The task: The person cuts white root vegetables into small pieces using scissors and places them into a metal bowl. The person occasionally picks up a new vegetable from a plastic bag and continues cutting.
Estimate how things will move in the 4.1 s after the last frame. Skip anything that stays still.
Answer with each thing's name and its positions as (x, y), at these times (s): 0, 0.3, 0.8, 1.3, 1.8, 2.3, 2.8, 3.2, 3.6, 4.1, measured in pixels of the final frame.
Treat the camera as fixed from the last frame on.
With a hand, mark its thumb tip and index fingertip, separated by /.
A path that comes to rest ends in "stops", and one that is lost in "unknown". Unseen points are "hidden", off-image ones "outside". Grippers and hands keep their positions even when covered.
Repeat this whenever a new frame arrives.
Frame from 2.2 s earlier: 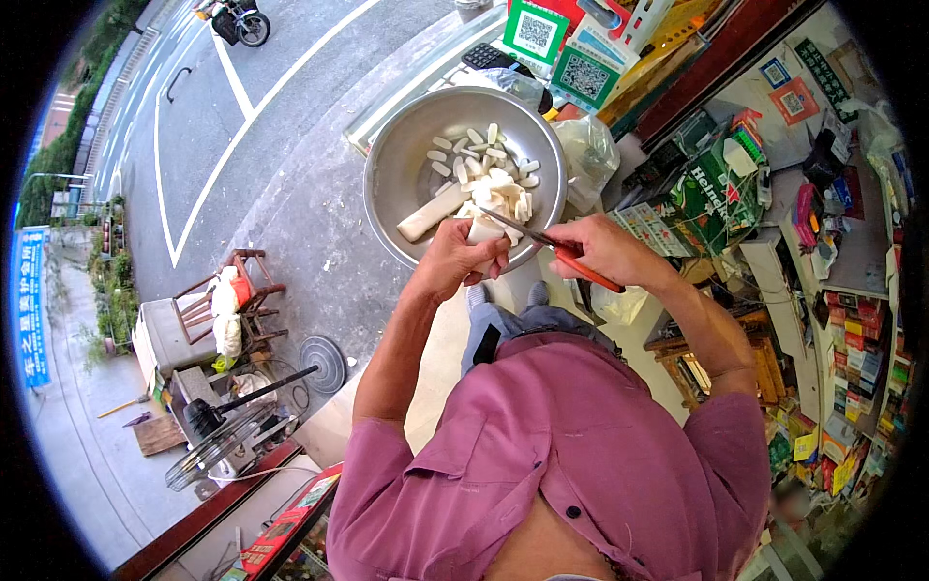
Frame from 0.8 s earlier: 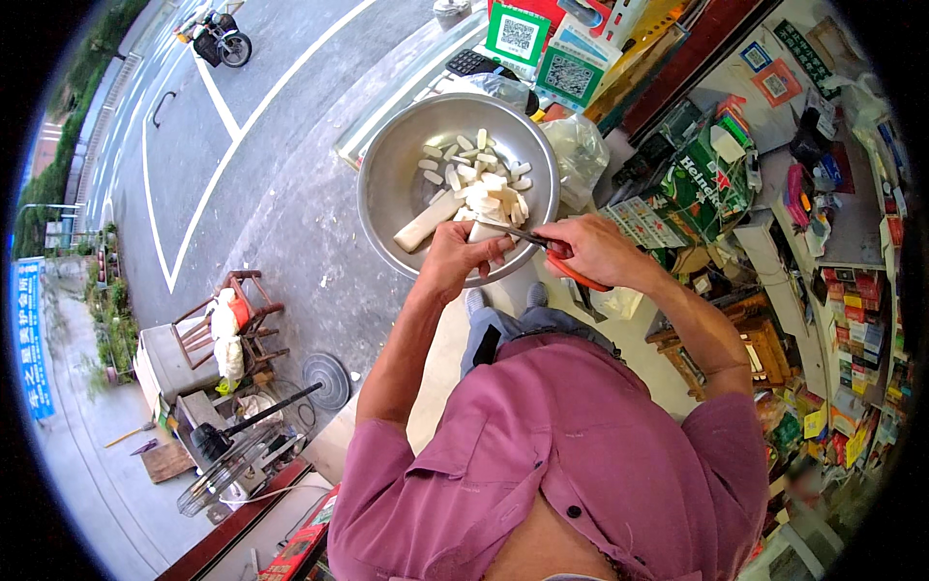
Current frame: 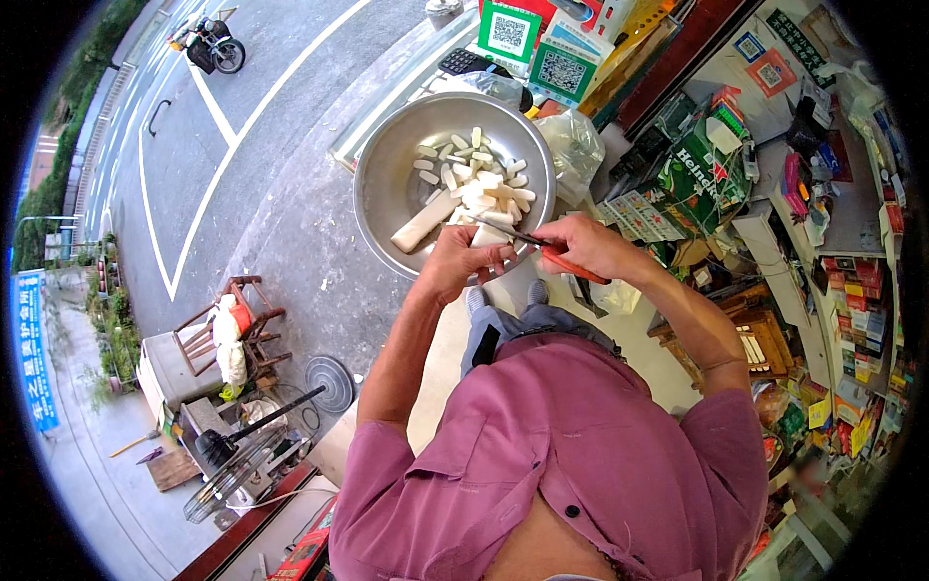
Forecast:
red-handled scissors: (544, 245) (546, 250) (548, 253) (547, 253) (544, 256) (545, 253) (536, 265) (534, 264) (529, 269) (530, 276)
white vegetable stick: (492, 234) (490, 232) (491, 234) (492, 235) (492, 239) (470, 223) (491, 226) (485, 231) stops
left hand: (508, 250)/(508, 248) (506, 248)/(508, 244) (510, 253)/(510, 246) (510, 256)/(512, 248) (506, 259)/(512, 248) (476, 228)/(468, 204) (495, 232)/(479, 223) (475, 230)/(474, 220) (469, 228)/(465, 219) (475, 231)/(472, 224)
right hand: (544, 265)/(532, 245) (545, 269)/(530, 232) (551, 274)/(541, 246) (544, 269)/(532, 233) (546, 269)/(537, 242) (535, 279)/(533, 259) (525, 286)/(525, 255) (522, 284)/(527, 270) (517, 286)/(515, 264) (521, 289)/(514, 268)

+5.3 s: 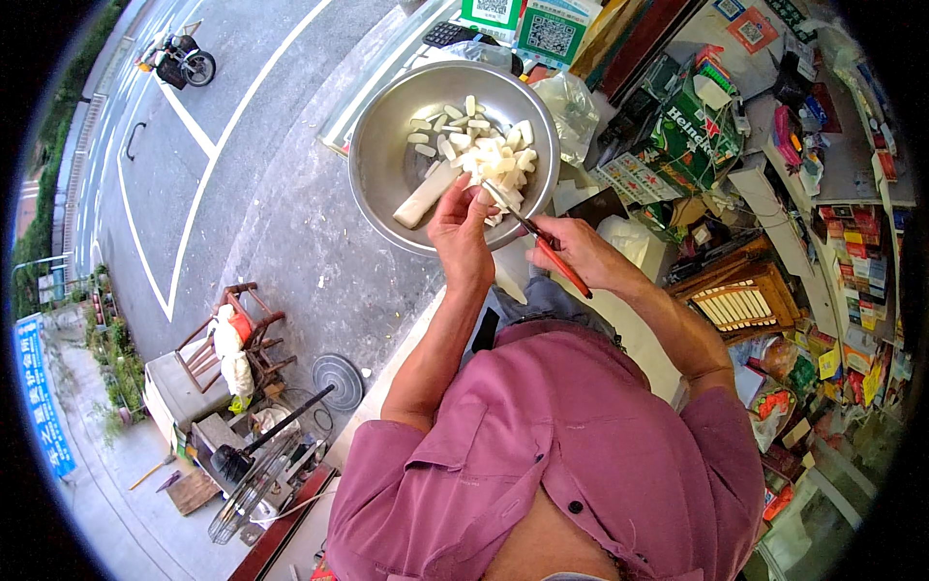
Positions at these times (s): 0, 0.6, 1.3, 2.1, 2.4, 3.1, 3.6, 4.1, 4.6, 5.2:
red-handled scissors: (540, 235) (537, 202) (542, 198) (534, 222) (534, 231) (524, 237) (531, 233) (529, 233) (521, 240) (519, 243)
white vegetable stick: (425, 195) (438, 175) (422, 157) (447, 219) (444, 225) (445, 227) (446, 227) (448, 224) (447, 232) (452, 233)
left hand: (483, 191)/(478, 184) (444, 188)/(426, 170) (449, 151)/(459, 148) (473, 202)/(480, 215) (467, 203)/(476, 213) (467, 225)/(472, 228) (471, 224)/(473, 227) (475, 221)/(480, 222) (479, 225)/(484, 222) (479, 231)/(485, 226)
right hand: (530, 255)/(527, 237) (525, 224)/(525, 208) (532, 218)/(525, 191) (524, 247)/(523, 221) (526, 252)/(515, 225) (519, 262)/(511, 246) (523, 261)/(517, 242) (521, 255)/(524, 236) (519, 255)/(513, 225) (518, 257)/(516, 237)

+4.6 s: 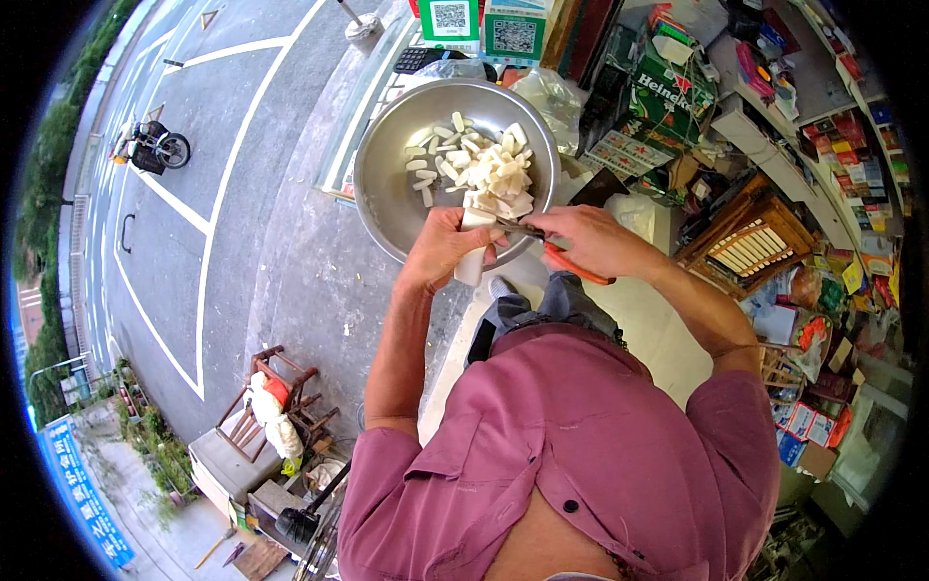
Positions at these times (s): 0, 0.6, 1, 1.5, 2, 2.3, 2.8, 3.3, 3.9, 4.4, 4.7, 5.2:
red-handled scissors: (543, 237) (542, 240) (558, 221) (547, 228) (545, 234) (553, 232) (555, 243) (546, 239) (541, 235) stops
white vegetable stick: (473, 245) (476, 247) (470, 222) (488, 237) (483, 237) (484, 234) (486, 233) (487, 235) (477, 229) (473, 225) stops
left hand: (500, 233)/(504, 228) (501, 238)/(504, 232) (438, 198)/(472, 191) (486, 216)/(508, 226) (486, 221)/(503, 228) (492, 221)/(504, 231) (501, 230)/(504, 237) (502, 240)/(503, 244) (497, 238)/(496, 241) (496, 238)/(498, 234) (497, 236)/(500, 229) (499, 232)/(503, 224)
right hand: (545, 252)/(531, 224) (544, 254)/(537, 235) (549, 244)/(545, 231) (543, 248)/(532, 221) (545, 255)/(535, 236) (552, 259)/(541, 244) (551, 257)/(546, 241) (546, 251)/(542, 233) (555, 259)/(536, 242) (550, 251)/(531, 232) stops

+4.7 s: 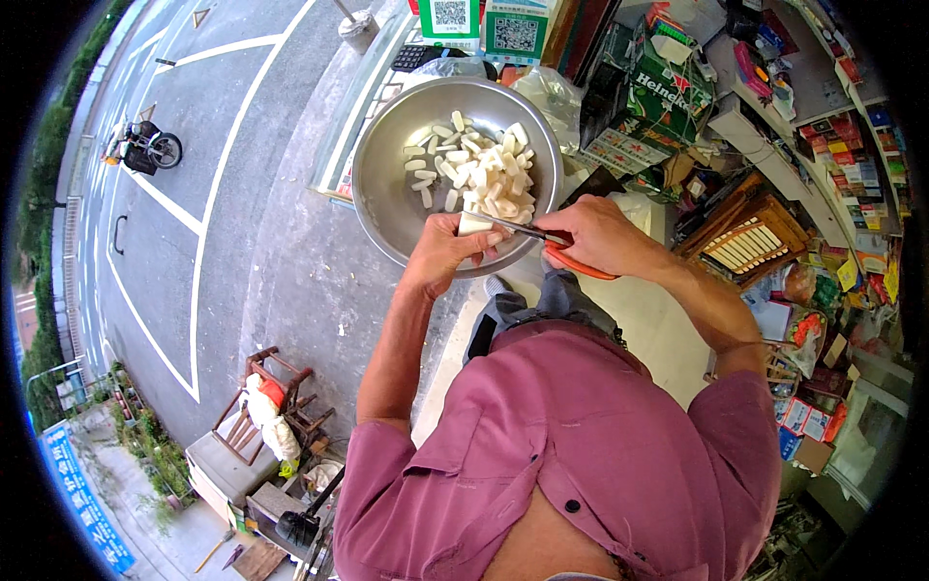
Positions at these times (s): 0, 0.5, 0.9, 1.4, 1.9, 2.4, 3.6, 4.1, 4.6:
red-handled scissors: (547, 235) (545, 230) (546, 229) (550, 232) (555, 227) (552, 242) (553, 236) (549, 227) (577, 173)
white vegetable stick: (475, 224) (478, 220) (478, 220) (477, 200) (488, 204) (495, 210) (488, 199) hidden hidden
left hand: (500, 239)/(502, 231) (502, 235)/(505, 226) (499, 233)/(506, 222) (482, 204)/(465, 194) (479, 208)/(473, 191) (484, 211)/(478, 202) (479, 197)/(471, 189) (456, 192)/(447, 184) (523, 202)/(531, 195)
right hand: (553, 245)/(537, 232) (554, 258)/(536, 234) (553, 242)/(541, 228) (550, 255)/(537, 221) (545, 253)/(543, 240) (542, 264)/(539, 253) (543, 257)/(535, 236) (536, 244)/(544, 244) (564, 197)/(561, 187)

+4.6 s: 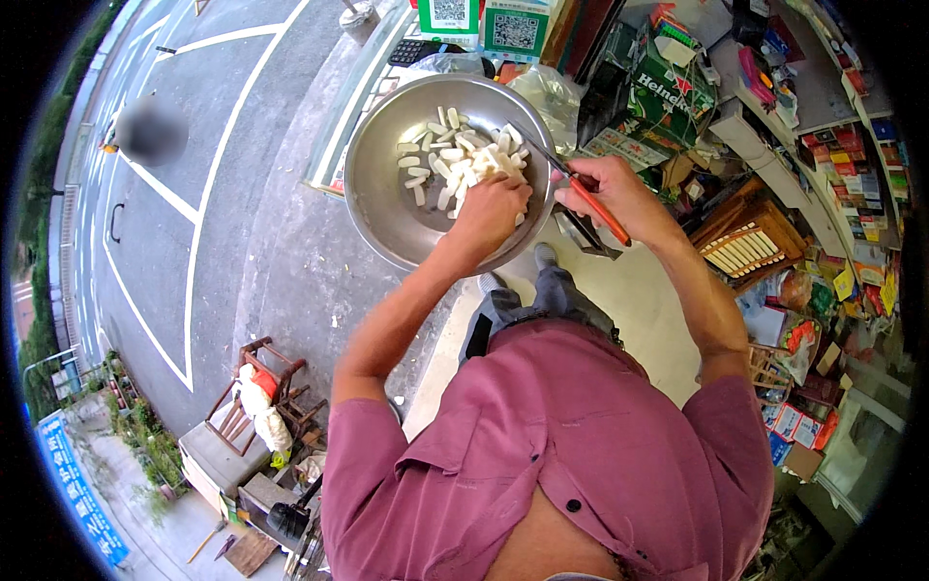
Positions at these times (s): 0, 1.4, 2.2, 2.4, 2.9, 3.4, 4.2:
red-handled scissors: (572, 176) (546, 182) (461, 139) (449, 152) (446, 157) (453, 124) (528, 206)
white vegetable stick: hidden (410, 163) (401, 147) (401, 159) (414, 168) (396, 178) (459, 211)
left hand: (516, 202)/(525, 195) (405, 170)/(407, 148) (396, 135)/(405, 122) (417, 146)/(413, 138) (407, 153)/(423, 137) (394, 158)/(410, 153) (469, 194)/(482, 196)
right hand: (558, 200)/(555, 189) (543, 207)/(540, 200) (433, 183)/(464, 141) (429, 197)/(447, 147) (433, 194)/(440, 159) (457, 133)/(450, 113) (526, 223)/(507, 185)

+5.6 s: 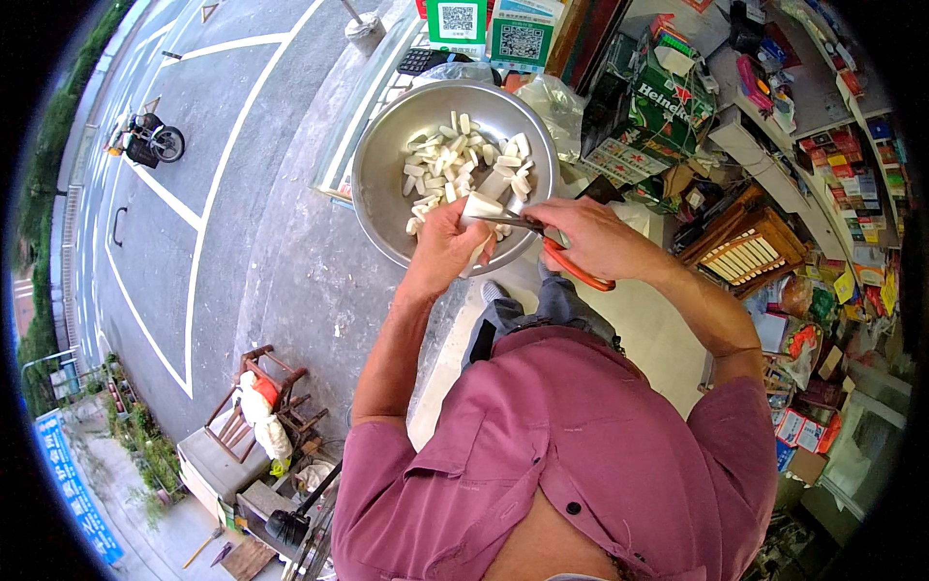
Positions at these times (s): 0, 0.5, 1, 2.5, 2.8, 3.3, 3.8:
red-handled scissors: (543, 228) (550, 232) (554, 234) (561, 217) (566, 214) (548, 229) (551, 239)
white vegetable stick: (478, 227) (479, 230) (475, 238) (459, 220) (461, 220) (492, 236) (486, 234)
left hand: (490, 223)/(498, 225) (501, 231)/(504, 234) (495, 239)/(503, 229) (441, 189)/(468, 185) (448, 199)/(471, 192) (495, 222)/(509, 226) (499, 237)/(504, 233)
right hand: (541, 238)/(533, 217) (552, 248)/(539, 232) (563, 257)/(552, 245) (555, 237)/(548, 220) (562, 238)/(552, 216) (549, 251)/(529, 216) (549, 251)/(538, 228)

